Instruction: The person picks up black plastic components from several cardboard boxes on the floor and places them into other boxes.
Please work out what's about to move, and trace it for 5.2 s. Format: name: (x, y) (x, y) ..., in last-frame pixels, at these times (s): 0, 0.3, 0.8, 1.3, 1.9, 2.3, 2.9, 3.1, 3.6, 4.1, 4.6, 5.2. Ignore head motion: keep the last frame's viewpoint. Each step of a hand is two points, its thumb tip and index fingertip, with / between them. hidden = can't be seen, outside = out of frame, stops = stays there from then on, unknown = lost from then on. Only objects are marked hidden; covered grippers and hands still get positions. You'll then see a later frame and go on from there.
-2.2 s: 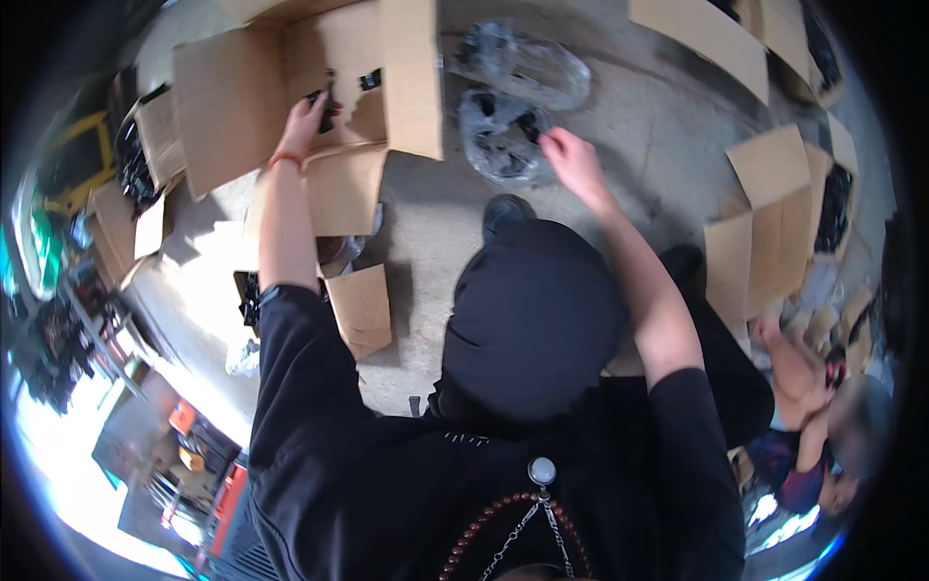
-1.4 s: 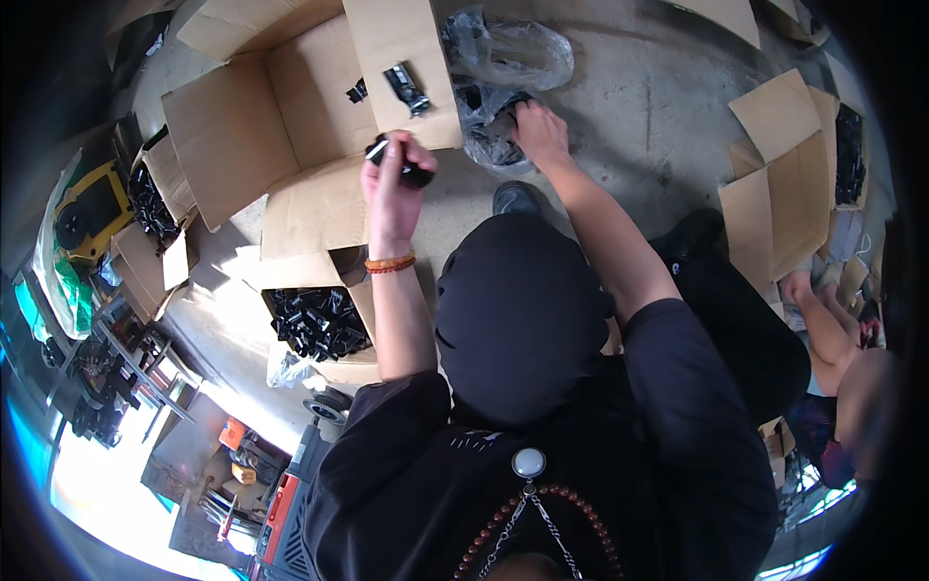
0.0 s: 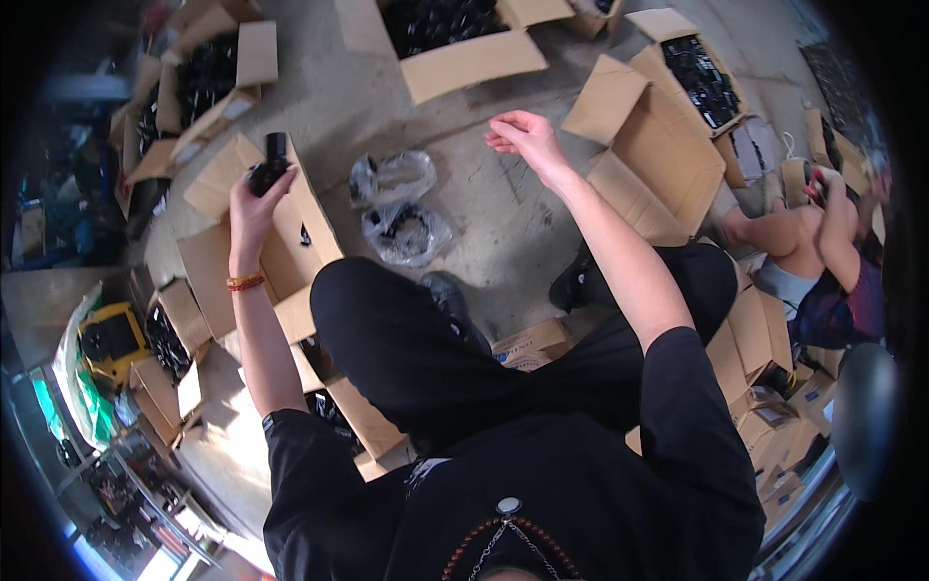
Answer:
black plastic clamp half: (264, 179) (514, 112) (472, 110) (501, 127) (506, 101) (519, 111) (521, 126) (528, 109) (528, 112) (529, 117) (525, 119) (529, 127)
black plastic clamp half: (276, 151) (542, 111) (584, 121) (539, 92) (545, 91) (546, 105) (540, 99) (539, 112) (537, 117) (537, 129) (532, 132) (532, 144)
small black bolt: hidden hidden hidden hidden (588, 97) (583, 105) (577, 101) (573, 106) (568, 110) (565, 113) stops
left hand: (294, 169)/(290, 169) (528, 134)/(525, 105) (513, 111)/(477, 90) (472, 90)/(505, 90) (524, 113)/(517, 66) (536, 131)/(521, 64) (533, 131)/(524, 80) (539, 133)/(533, 76) (544, 136)/(540, 82) (542, 137)/(541, 96) (537, 137)/(537, 103) (535, 146)/(535, 112)
right hand: (496, 123)/(491, 125) (582, 79)/(555, 99) (612, 112)/(590, 112) (571, 100)/(561, 86) (574, 118)/(581, 86) (570, 128)/(577, 92) (565, 123)/(569, 90) (560, 133)/(565, 93) (557, 139)/(560, 96) (553, 141)/(557, 100) (553, 145)/(551, 103) (557, 143)/(552, 106)

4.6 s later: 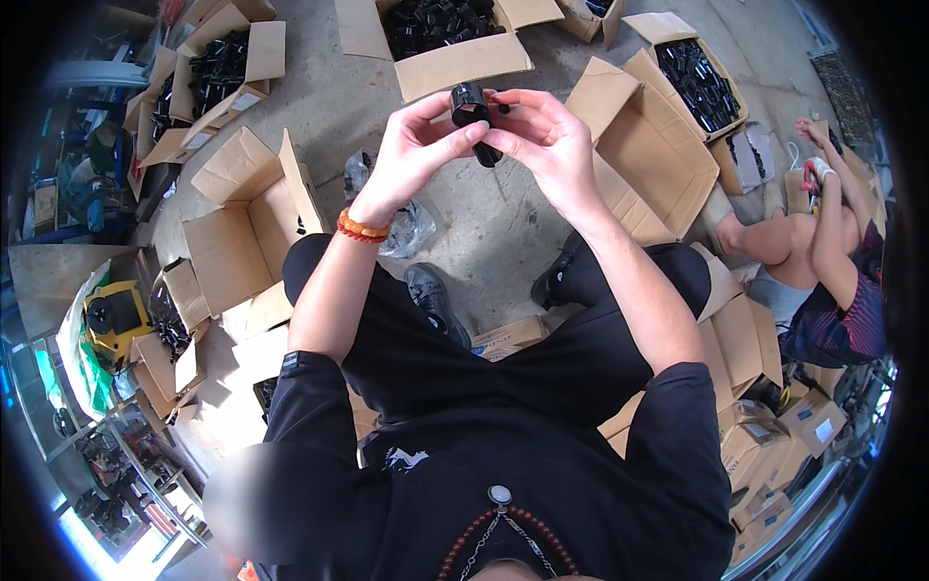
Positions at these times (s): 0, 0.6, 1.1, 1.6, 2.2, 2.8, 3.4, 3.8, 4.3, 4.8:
black plastic clamp half: (469, 113) (473, 120) (457, 121) (459, 133) (469, 124) (462, 106) (468, 121) (469, 124) (469, 117) (475, 102)
black plastic clamp half: (483, 126) (485, 138) (467, 121) (470, 134) (480, 124) (484, 105) (495, 115) (494, 114) (480, 118) (480, 105)
small black bolt: (504, 109) (505, 111) (499, 117) (493, 124) hidden hidden hidden hidden hidden hidden
left hand: (477, 130)/(483, 98) (476, 138)/(482, 107) (455, 107)/(471, 90) (447, 109)/(482, 94) (459, 109)/(478, 96) (465, 106)/(466, 72) (471, 130)/(470, 69) (457, 117)/(473, 84) (465, 106)/(477, 95) (453, 97)/(497, 102)
right hand: (494, 137)/(496, 97) (499, 134)/(498, 100) (531, 98)/(520, 80) (519, 130)/(502, 110) (504, 128)/(499, 107) (497, 137)/(504, 97) (514, 144)/(515, 103) (511, 139)/(510, 104) (499, 146)/(496, 114) (510, 122)/(489, 109)

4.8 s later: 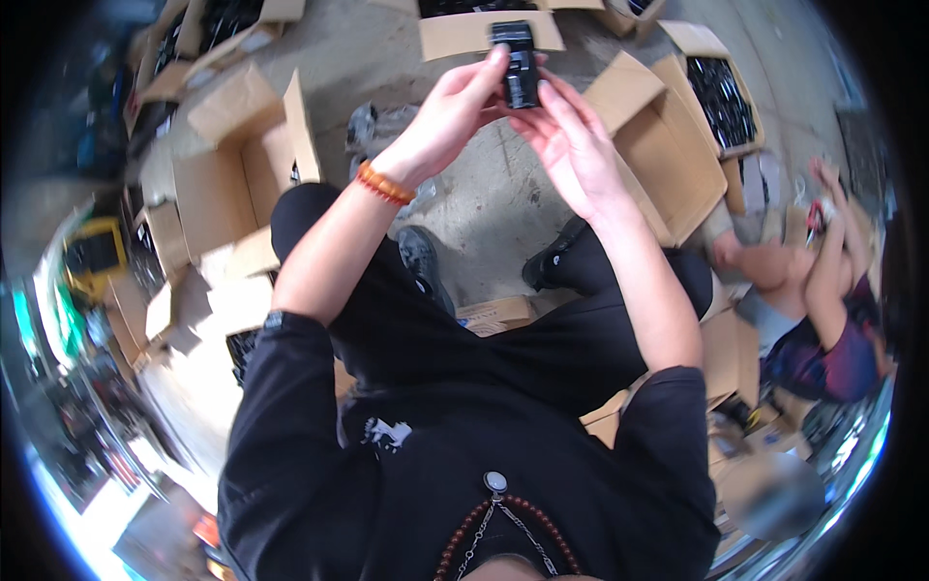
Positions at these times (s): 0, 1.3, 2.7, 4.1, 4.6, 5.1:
black plastic clamp half: (515, 65) (436, 0) (537, 51) (554, 67) stops
black plastic clamp half: (520, 70) outside (541, 53) (561, 63) stops
left hand: (496, 55)/(536, 71) (435, 1)/(453, 27) (529, 33)/(555, 46) (539, 64)/(553, 65) (535, 61)/(553, 66) (539, 63)/(558, 74)
right hand: (550, 93)/(527, 76) (391, 147)/(392, 140) (613, 54)/(600, 45) (578, 77)/(568, 68) (568, 78)/(559, 63) (562, 88)/(568, 70)

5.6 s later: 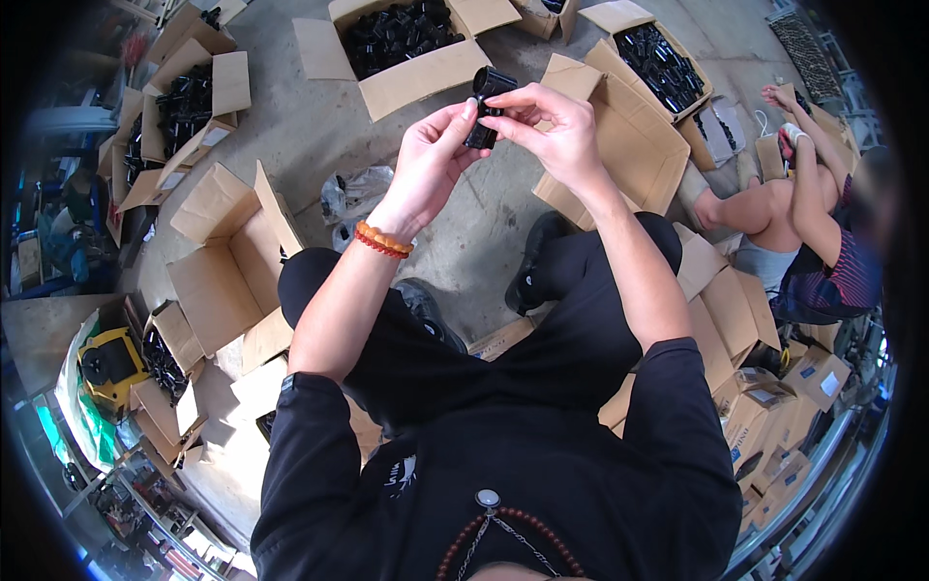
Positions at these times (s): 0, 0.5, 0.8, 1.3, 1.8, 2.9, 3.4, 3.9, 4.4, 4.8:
black plastic clamp half: (485, 109) (484, 110) (475, 118) (476, 130) (470, 126) (471, 120) (473, 118) (473, 114) (480, 114) (518, 103)
black plastic clamp half: (491, 102) (492, 103) (479, 115) (480, 130) (475, 130) (477, 118) (478, 115) (477, 110) (484, 110) (520, 102)
left hand: (463, 107)/(486, 109) (461, 107)/(486, 110) (462, 118)/(482, 115) (459, 118)/(477, 124) (438, 121)/(459, 125) (456, 123)/(470, 112) (458, 121)/(473, 112) (458, 116)/(469, 106) (472, 121)/(473, 105) (495, 123)/(494, 109)
right hand: (489, 125)/(492, 102) (493, 123)/(489, 92) (483, 131)/(494, 115) (489, 137)/(498, 122) (480, 138)/(496, 121) (487, 118)/(500, 116) (489, 121)/(503, 118) (490, 116)/(499, 111) (497, 103)/(485, 103) (506, 103)/(483, 102)

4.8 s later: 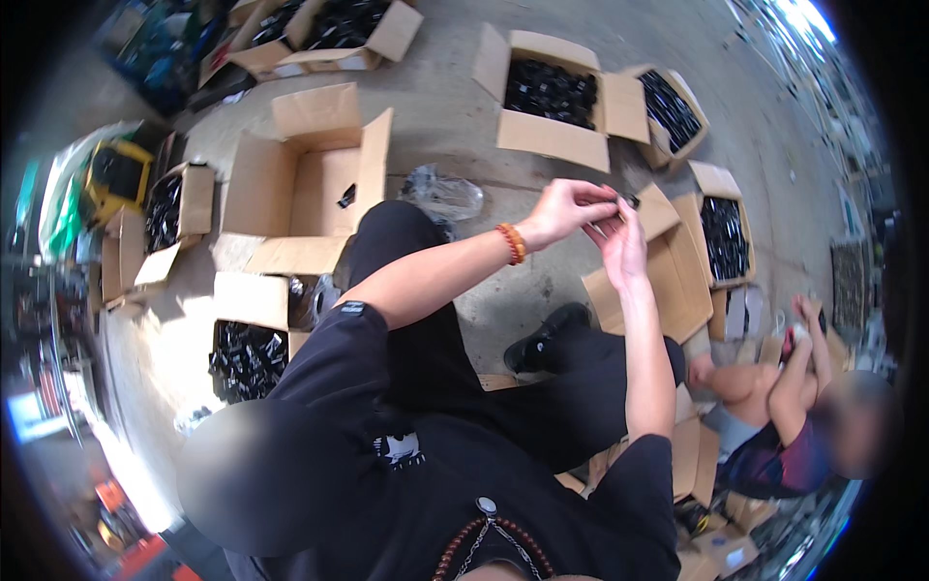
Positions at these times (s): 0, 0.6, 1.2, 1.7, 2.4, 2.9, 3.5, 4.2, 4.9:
black plastic clamp half: (630, 205) (568, 229) (551, 186) hidden hidden hidden hidden hidden hidden
black plastic clamp half: (631, 205) (572, 227) (554, 187) hidden hidden hidden hidden hidden hidden
left hand: (609, 209)/(611, 199) (575, 227)/(572, 212) (515, 222)/(499, 214) (540, 237)/(529, 226) (586, 278)/(577, 264) (597, 305)/(594, 290) (600, 292)/(600, 275) (595, 272)/(593, 252) (592, 276)/(590, 257)
right hand: (624, 200)/(604, 189) (581, 219)/(566, 217) (574, 174)/(552, 176) (528, 289)/(540, 281) (605, 289)/(609, 279) (636, 329)/(636, 323) (638, 297)/(642, 296) (617, 285)/(625, 275) (615, 284)/(619, 282)

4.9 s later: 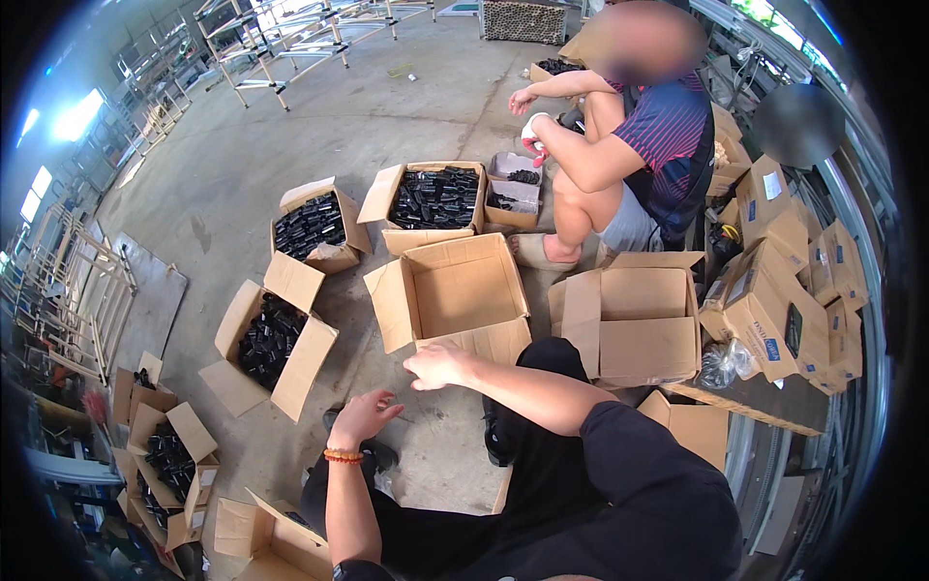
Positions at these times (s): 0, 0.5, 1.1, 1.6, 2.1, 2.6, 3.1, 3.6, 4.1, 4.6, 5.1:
left hand: (402, 408)/(390, 398) (416, 404)/(406, 389) (405, 412)/(393, 392) (408, 412)/(395, 395) (414, 411)/(401, 393) (370, 381)/(358, 376) (388, 578)/(384, 576) outside outside outside outside
right hand: (418, 382)/(422, 373) (433, 383)/(432, 367) (434, 386)/(427, 365) (432, 392)/(422, 372) (429, 388)/(419, 369) (419, 367)/(406, 355) (407, 377)/(402, 366) stops

